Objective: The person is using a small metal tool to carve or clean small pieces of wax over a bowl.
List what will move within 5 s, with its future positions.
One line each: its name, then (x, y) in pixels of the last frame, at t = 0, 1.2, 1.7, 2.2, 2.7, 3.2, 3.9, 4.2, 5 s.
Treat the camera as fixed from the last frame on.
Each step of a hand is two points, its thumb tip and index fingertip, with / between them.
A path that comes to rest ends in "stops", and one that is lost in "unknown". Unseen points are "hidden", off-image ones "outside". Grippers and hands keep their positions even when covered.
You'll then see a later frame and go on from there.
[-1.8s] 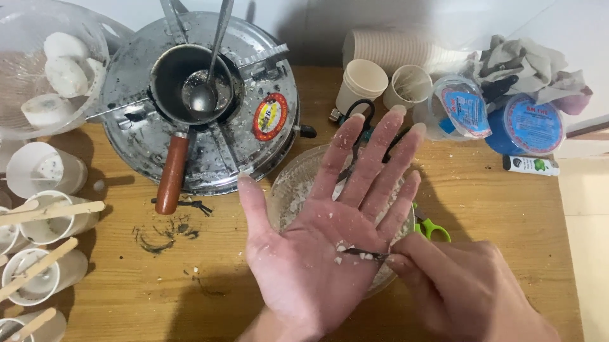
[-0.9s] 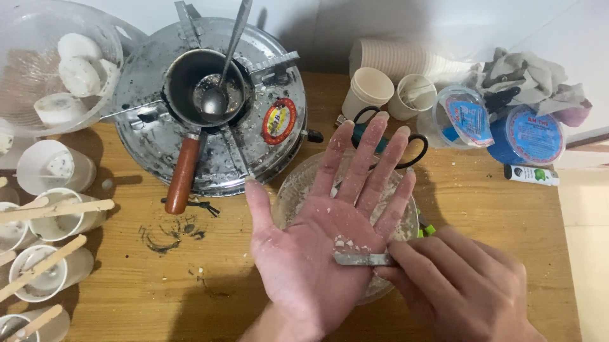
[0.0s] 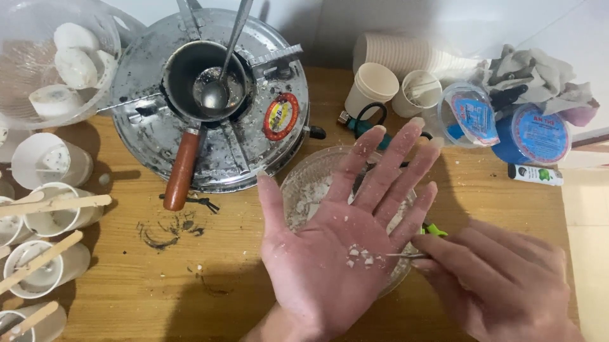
slim metal carving tool: (411, 255) (389, 261) (385, 261) (394, 265) (398, 260) (401, 255) (401, 248) (383, 274) (374, 264)
small white wax bits: (360, 256) (360, 256) (359, 257) (361, 262) (353, 256) (354, 255) (348, 247) (354, 247) (354, 244)
left hand: (260, 172)/(379, 129) (262, 175)/(380, 133) (260, 180)/(377, 134) (256, 177)/(378, 132) (250, 172)/(366, 126) (254, 169)/(370, 128) (247, 165)/(352, 122) (235, 181)/(356, 121) (234, 185)/(354, 120)
right hand: (416, 255)/(418, 236) (398, 256)/(409, 253) (399, 254)/(410, 263) (398, 266)/(415, 268) (411, 268)/(421, 276) (414, 263)/(444, 288) (420, 247)/(422, 229) (398, 277)/(391, 266) (388, 267)/(384, 266)

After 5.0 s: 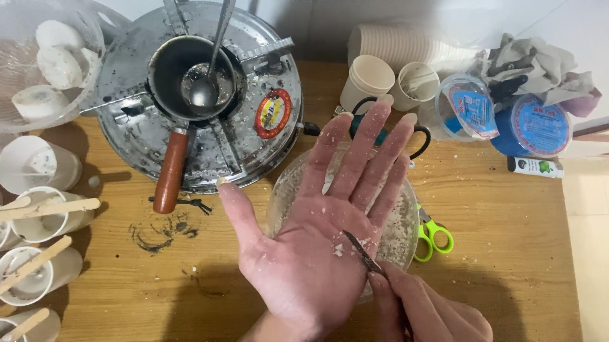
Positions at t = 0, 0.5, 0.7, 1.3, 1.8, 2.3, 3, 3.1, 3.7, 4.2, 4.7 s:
slim metal carving tool: (371, 263) (367, 260) (365, 260) (368, 269) (368, 267) (366, 269) (395, 274) (391, 275) (397, 266) (397, 265) (402, 266)
small white wax bits: (348, 247) (346, 245) (346, 244) (352, 251) (356, 250) (356, 251) (362, 263) (362, 263) (368, 265) stops
left hand: (222, 188)/(346, 117) (224, 187)/(343, 120) (226, 185)/(345, 119) (233, 175)/(361, 118) (233, 177)/(364, 120) (236, 177)/(359, 119) (263, 161)/(385, 127) (263, 160)/(385, 131) (274, 167)/(393, 140) (277, 168)/(390, 139) (271, 167)/(389, 135)
right hand: (385, 266)/(381, 266) (381, 265)/(375, 268) (381, 265)/(375, 270) (386, 273)/(378, 271) (386, 272)/(378, 266) (379, 274)/(376, 268) (412, 272)/(407, 256) (418, 270)/(409, 256) (414, 267)/(413, 249) (415, 265)/(418, 250) (420, 263)/(422, 260)

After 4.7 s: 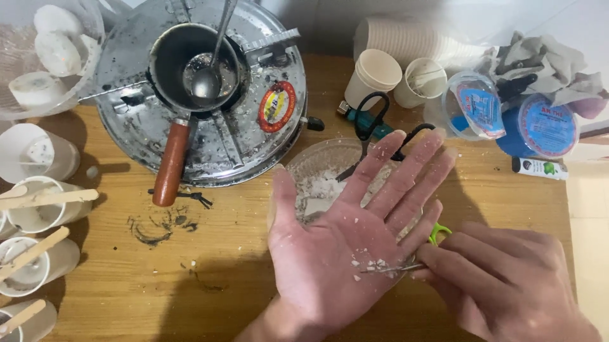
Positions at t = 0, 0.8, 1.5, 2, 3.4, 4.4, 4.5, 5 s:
slim metal carving tool: (407, 267) (398, 263) (404, 261) (393, 258) (390, 256) (391, 268) (388, 268) (422, 257)
small white wax bits: (373, 266) (370, 260) (368, 263) (369, 259) (366, 256) (363, 258) stops
left hand: (277, 162)/(399, 133) (272, 162)/(390, 130) (270, 163)/(393, 129) (272, 167)/(392, 129) (267, 168)/(385, 129) (260, 165)/(382, 122) (260, 166)/(380, 122) (263, 169)/(394, 133)
right hand: (426, 264)/(428, 261) (413, 259)/(423, 261) (414, 263)/(426, 261) (408, 252)/(417, 254) (405, 250)/(413, 255) (405, 266)/(408, 261) (405, 263)/(408, 261) (432, 256)/(432, 244)

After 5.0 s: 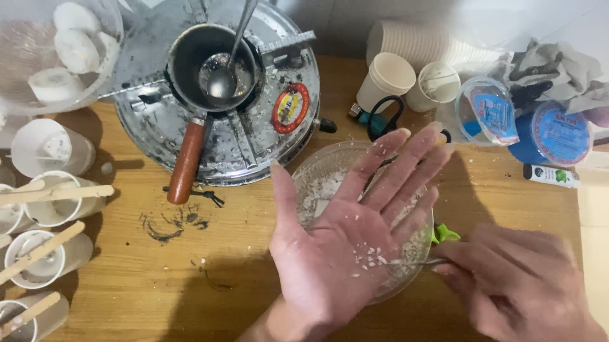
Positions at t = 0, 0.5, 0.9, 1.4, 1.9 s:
slim metal carving tool: (430, 261) (427, 245) (403, 258) (436, 241) (443, 241)
left hand: (277, 171)/(406, 139) (287, 174)/(438, 134) (289, 155)/(422, 116) (426, 246)/(445, 176) (402, 216)/(405, 228)
right hand: (440, 261)/(440, 249) (431, 251)/(427, 239) (413, 266)/(416, 249) (447, 245)/(450, 240) (461, 246)/(460, 230)

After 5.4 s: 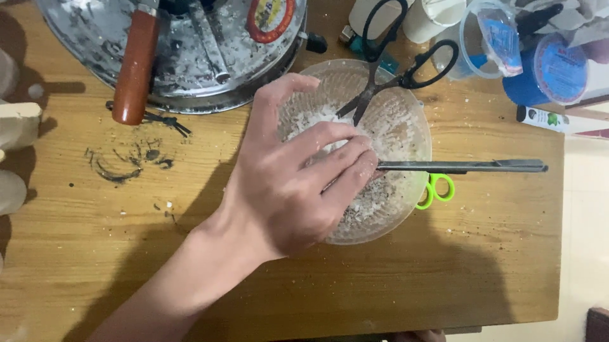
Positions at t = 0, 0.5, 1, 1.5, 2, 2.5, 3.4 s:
slim metal carving tool: (442, 166) (439, 161) (438, 159) (414, 175) (475, 179) (462, 177) (490, 186)
left hand: (379, 145)/(376, 157) (376, 144)/(375, 154) (374, 152)/(376, 158) (377, 161)/(370, 168) (362, 179)/(324, 178) (348, 163)/(346, 168) (422, 178)/(418, 146)

